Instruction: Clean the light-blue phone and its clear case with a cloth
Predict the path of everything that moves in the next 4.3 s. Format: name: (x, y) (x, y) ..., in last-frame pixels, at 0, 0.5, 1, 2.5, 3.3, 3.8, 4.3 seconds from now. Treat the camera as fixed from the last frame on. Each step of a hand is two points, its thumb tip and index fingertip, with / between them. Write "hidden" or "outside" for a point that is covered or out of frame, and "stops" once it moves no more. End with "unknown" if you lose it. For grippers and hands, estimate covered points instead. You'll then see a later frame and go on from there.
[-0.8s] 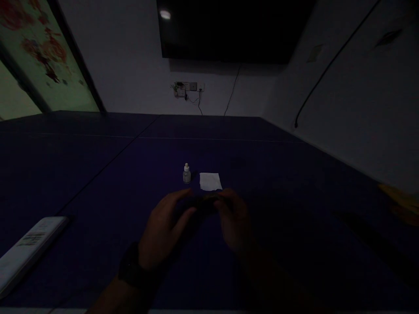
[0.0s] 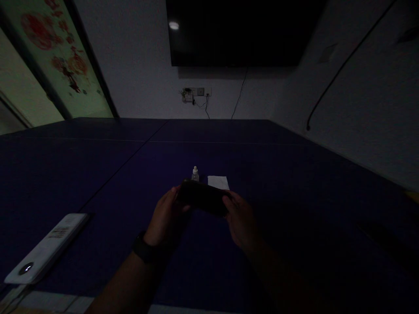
light-blue phone: (204, 197) (188, 205) (195, 209) (204, 218) stops
patterned phone case: (204, 197) (188, 205) (195, 209) hidden hidden hidden hidden
left hand: (179, 186)/(189, 188) (172, 189)/(197, 192) (183, 189)/(204, 197) (194, 208)/(198, 213) (195, 202)/(193, 217) (164, 186)/(164, 180) (167, 186)/(166, 177)
right hand: (223, 195)/(217, 192) (190, 238)/(186, 225) (206, 203)/(202, 197) (210, 211)/(207, 215) (227, 200)/(226, 210) (248, 190)/(250, 183) (242, 185)/(245, 177)

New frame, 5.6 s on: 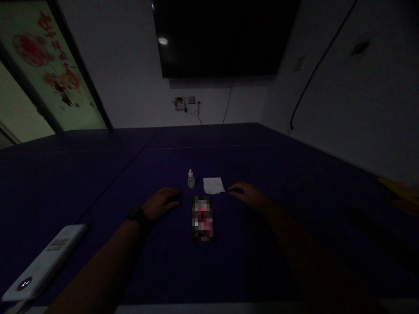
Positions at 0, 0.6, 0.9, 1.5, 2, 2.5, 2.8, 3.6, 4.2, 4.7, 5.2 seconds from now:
light-blue phone: (203, 218) (203, 219) (203, 219) (202, 220) (201, 201) (205, 203) (201, 208) (203, 221) (202, 218) (202, 216) (201, 213)
left hand: (179, 203)/(181, 194) (193, 218)/(196, 201) (193, 219)/(196, 201) (198, 203)/(199, 201) (194, 196)/(187, 187) (198, 194)/(203, 191) (194, 199)/(199, 202) (198, 210)/(197, 221) (199, 209)/(195, 222) (201, 207)/(193, 221) (196, 198)/(194, 209)
right hand: (228, 193)/(226, 193) (208, 209)/(204, 199) (208, 209)/(204, 199) (207, 236)/(202, 197) (209, 189)/(200, 188) (210, 194)/(203, 194) (204, 202)/(198, 201) (203, 211)/(202, 218) (203, 209)/(203, 218) (203, 206)/(209, 219) (204, 201)/(207, 214)

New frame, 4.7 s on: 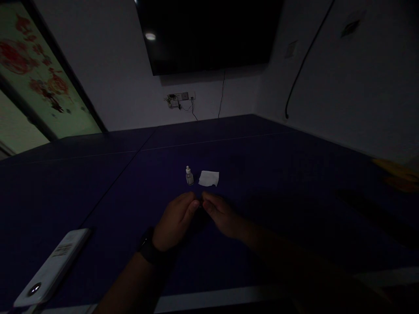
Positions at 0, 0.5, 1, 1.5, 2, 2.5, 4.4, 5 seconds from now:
light-blue phone: (200, 209) (195, 208) (197, 201) (200, 215) (197, 213) (198, 217) (187, 218) (184, 219)
left hand: (200, 201)/(193, 216) (194, 193)/(194, 204) (190, 191)/(200, 190) (200, 200)/(209, 206) (200, 205)/(208, 211) (201, 209)/(209, 215) (201, 209)/(188, 191) (203, 210)/(188, 194)
right hand: (201, 200)/(209, 212) (202, 195)/(207, 207) (214, 185)/(206, 188) (206, 205)/(206, 206) (207, 209)/(205, 213) (208, 214)/(205, 217) (190, 192)/(202, 202) (188, 193)/(203, 204)

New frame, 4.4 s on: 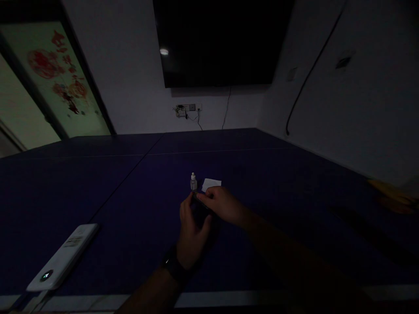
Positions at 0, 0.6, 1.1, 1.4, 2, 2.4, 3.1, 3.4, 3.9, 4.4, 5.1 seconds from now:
light-blue phone: (200, 212) (197, 213) (190, 216) (195, 219) (203, 214) (211, 219) (225, 229) (225, 229) (217, 227) (218, 221) (218, 219)
patterned phone case: hidden (202, 205) (214, 204) (223, 196) (235, 195) (244, 195) (239, 199) (215, 208) (187, 222) stops
left hand: (205, 212)/(193, 195) (206, 214)/(193, 198) (171, 196)/(180, 193) (183, 194)/(192, 193) (192, 193)/(200, 193) unknown
right hand: (195, 197)/(205, 207) (193, 197)/(206, 209) (210, 184)/(211, 193) (225, 178)/(223, 185) (242, 172)/(225, 173) (250, 174)/(238, 174) (242, 176)/(233, 179) (209, 192)/(219, 186) (218, 257)/(206, 207) (220, 247)/(209, 203) (219, 182)/(220, 179)

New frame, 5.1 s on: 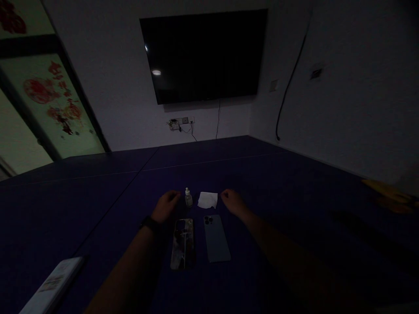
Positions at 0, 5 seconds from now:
left hand: (183, 196)/(183, 198) (184, 175)/(183, 178)

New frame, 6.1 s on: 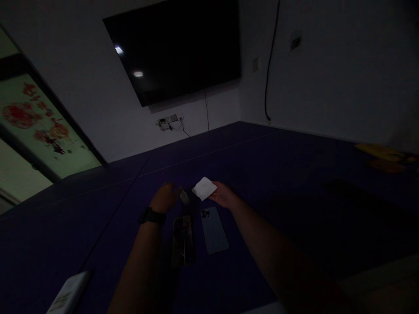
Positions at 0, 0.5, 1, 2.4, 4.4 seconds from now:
patterned phone case: (183, 240) (184, 228) (179, 225) (194, 240) (194, 236)
white cloth: (204, 188) (206, 186) (214, 171) (187, 215) (190, 215)
left hand: (182, 190)/(180, 189) (196, 232)/(179, 227) (170, 213)/(186, 208) (183, 215)/(190, 213) (183, 217)/(191, 212)
right hand: (209, 179)/(205, 180) (211, 178)/(208, 180) (222, 170)/(220, 168) (193, 227)/(181, 224) (198, 227)/(183, 217)

